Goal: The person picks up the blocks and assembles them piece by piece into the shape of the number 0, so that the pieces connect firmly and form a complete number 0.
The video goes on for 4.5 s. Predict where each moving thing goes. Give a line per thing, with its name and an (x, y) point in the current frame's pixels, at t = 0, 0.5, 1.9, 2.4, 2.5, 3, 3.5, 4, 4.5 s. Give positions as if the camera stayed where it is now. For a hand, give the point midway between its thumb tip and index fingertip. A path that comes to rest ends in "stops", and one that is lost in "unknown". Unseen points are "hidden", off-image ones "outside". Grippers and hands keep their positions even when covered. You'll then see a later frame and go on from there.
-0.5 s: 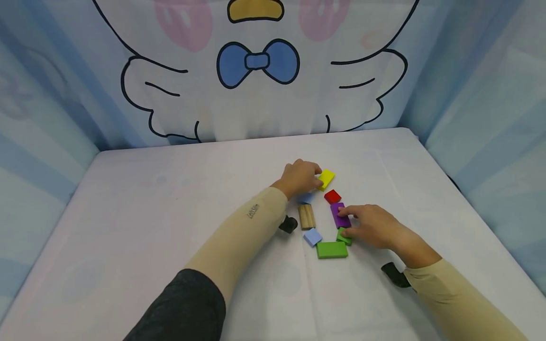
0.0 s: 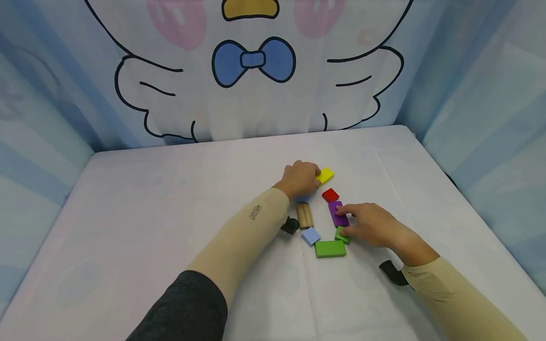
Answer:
yellow rectangular block: (323, 176) (319, 180) (317, 183) (314, 186) (314, 186) (314, 186) (316, 186) (316, 188) hidden
left hand: (320, 178) (314, 178) (313, 180) stops

